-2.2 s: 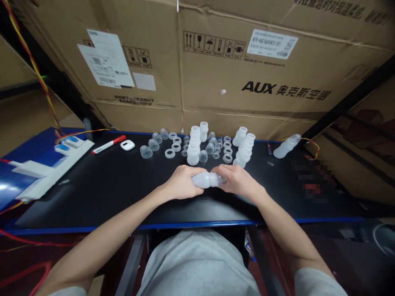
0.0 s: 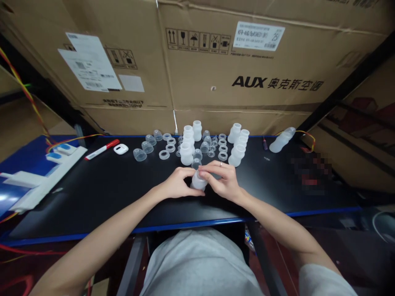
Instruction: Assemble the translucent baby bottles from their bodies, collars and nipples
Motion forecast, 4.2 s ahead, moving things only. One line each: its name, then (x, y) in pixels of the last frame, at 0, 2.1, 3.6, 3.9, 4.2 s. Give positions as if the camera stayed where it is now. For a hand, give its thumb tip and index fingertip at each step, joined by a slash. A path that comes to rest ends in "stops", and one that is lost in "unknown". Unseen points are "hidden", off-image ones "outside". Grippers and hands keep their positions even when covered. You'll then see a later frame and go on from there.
frosted baby bottle body: (198, 182) (195, 186) (197, 180) (203, 183) (203, 174)
translucent collar ring: (201, 174) (207, 180) (220, 168) (219, 164) (218, 162)
clear silicone nipple: (201, 171) (208, 160) stops
left hand: (204, 194)/(202, 182) (200, 194)/(198, 188) (201, 193)/(201, 174) (204, 192)/(202, 179) (203, 185)/(201, 171)
right hand: (201, 173)/(197, 172) (203, 187)/(199, 177) (221, 170)/(220, 165) (220, 167)/(220, 166) (217, 166)/(218, 162)

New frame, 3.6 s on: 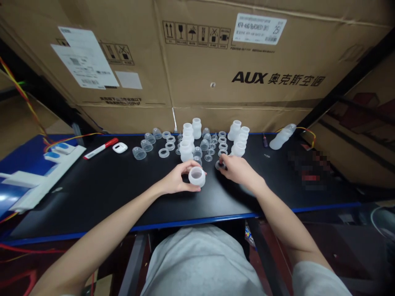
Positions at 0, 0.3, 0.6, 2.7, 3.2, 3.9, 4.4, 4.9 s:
frosted baby bottle body: (197, 178) (203, 180) (203, 172) hidden (246, 162) stops
frosted baby bottle body: (278, 141) (278, 141) (278, 141) (252, 162) (206, 179) (205, 183) (205, 184) (220, 180)
clear dome cap: (291, 129) (291, 129) (291, 129) hidden (193, 178) hidden hidden (134, 149)
translucent collar ring: (286, 133) (286, 133) (286, 133) hidden hidden hidden hidden (211, 171)
left hand: (201, 191)/(201, 172) (205, 190)/(202, 177) (203, 183)/(201, 169) (215, 183)/(213, 171) (195, 184)/(203, 173) (194, 182)/(195, 180) (190, 184)/(192, 185) (154, 160)/(145, 157)
right hand: (222, 168)/(220, 163) (220, 165)/(220, 163) (217, 164)/(218, 160) (220, 166)/(230, 141) (197, 190)/(198, 178) (203, 190)/(205, 182) (204, 195)/(204, 188) (203, 185)/(207, 181)

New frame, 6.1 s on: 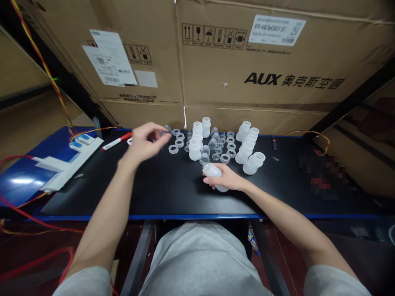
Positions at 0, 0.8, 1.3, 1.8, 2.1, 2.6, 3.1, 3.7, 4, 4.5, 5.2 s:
frosted baby bottle body: (218, 179) (216, 180) (219, 190) (213, 182) (215, 174) (223, 164) (223, 163) (218, 165) (214, 176) (206, 179) (235, 157)
translucent collar ring: (210, 171) (207, 180) (211, 191) (212, 180) (212, 170) (218, 161) (218, 158) (213, 162) (206, 171) (196, 177) (178, 160)
clear silicone nipple: (207, 169) (204, 179) (206, 189) (205, 173) (203, 164) (188, 161) (183, 154) (183, 158) stops
left hand: (168, 135)/(165, 133) (206, 178)/(197, 184) (208, 189)/(203, 197) (202, 175)/(199, 182) (204, 164)/(202, 171) (188, 160)/(186, 163) (182, 155)/(176, 158) (184, 148)/(182, 150) (211, 184)/(215, 166) (207, 186)/(196, 180) (179, 171)/(184, 159)
right hand: (202, 182)/(205, 177) (208, 196)/(211, 186) (218, 214)/(209, 199) (206, 203)/(204, 190) (200, 180)/(203, 172) (211, 166)/(215, 161) (211, 165)/(224, 158) (210, 168)/(217, 162) (210, 174)/(212, 172) (200, 197)/(201, 166) (225, 165)/(232, 149)

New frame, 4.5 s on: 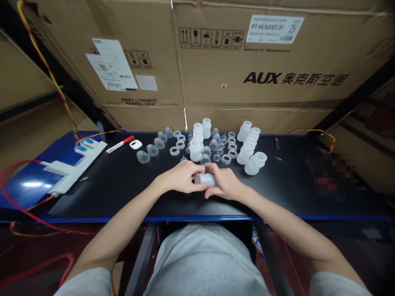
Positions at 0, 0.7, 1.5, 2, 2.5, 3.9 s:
frosted baby bottle body: (207, 180) (234, 158) (200, 171) (195, 161) stops
translucent collar ring: (197, 178) (178, 162) (168, 161) (167, 156) hidden hidden
left hand: (208, 187)/(197, 181) (180, 173)/(185, 161) (170, 168)/(168, 154) (169, 162)/(166, 149) unknown
right hand: (201, 199)/(202, 167) (226, 166)/(232, 150) (201, 184)/(207, 174) (199, 182)/(197, 179) (200, 182)/(196, 174) (203, 181)/(200, 180)

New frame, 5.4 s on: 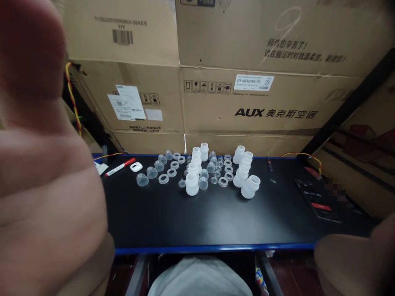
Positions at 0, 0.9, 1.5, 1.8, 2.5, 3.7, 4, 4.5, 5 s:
frosted baby bottle body: (250, 187) (250, 187) (250, 187) (250, 187) (249, 187) (214, 210) (213, 209) (212, 201) (218, 195)
translucent collar ring: (223, 182) (223, 182) (223, 182) (223, 182) (223, 182) hidden hidden (222, 182) (220, 170)

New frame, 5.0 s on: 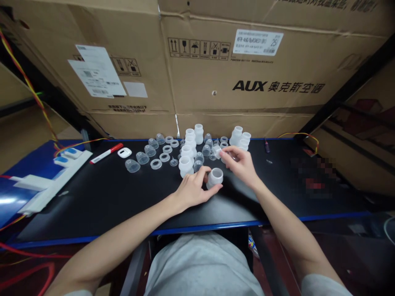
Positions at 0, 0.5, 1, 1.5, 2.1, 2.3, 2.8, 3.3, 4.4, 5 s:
frosted baby bottle body: (215, 178) (227, 177) stops
translucent collar ring: (217, 152) (221, 163) (212, 176) (207, 169) (207, 169) (206, 169) (208, 171) (212, 180) (215, 189) (216, 187)
clear silicone nipple: hidden hidden hidden (222, 168) (220, 169) (217, 171) (216, 174) (213, 179) (210, 187) (210, 185)
left hand: (219, 186)/(211, 173) (216, 183)/(212, 159) (210, 184)/(210, 178) (207, 179)/(204, 173) (207, 178)/(204, 172) (206, 178)/(204, 171) (211, 186)/(207, 158) (214, 199)/(213, 172) (218, 209)/(216, 188) (219, 211)/(217, 182)
right hand: (219, 152)/(220, 155) (228, 165)/(226, 167) (220, 171)/(220, 171) (225, 167)/(222, 164) (224, 186)/(224, 167) (218, 184)/(217, 169) (218, 171)/(215, 168) (211, 177)/(210, 169) (207, 185)/(208, 178) (206, 183)/(207, 175)

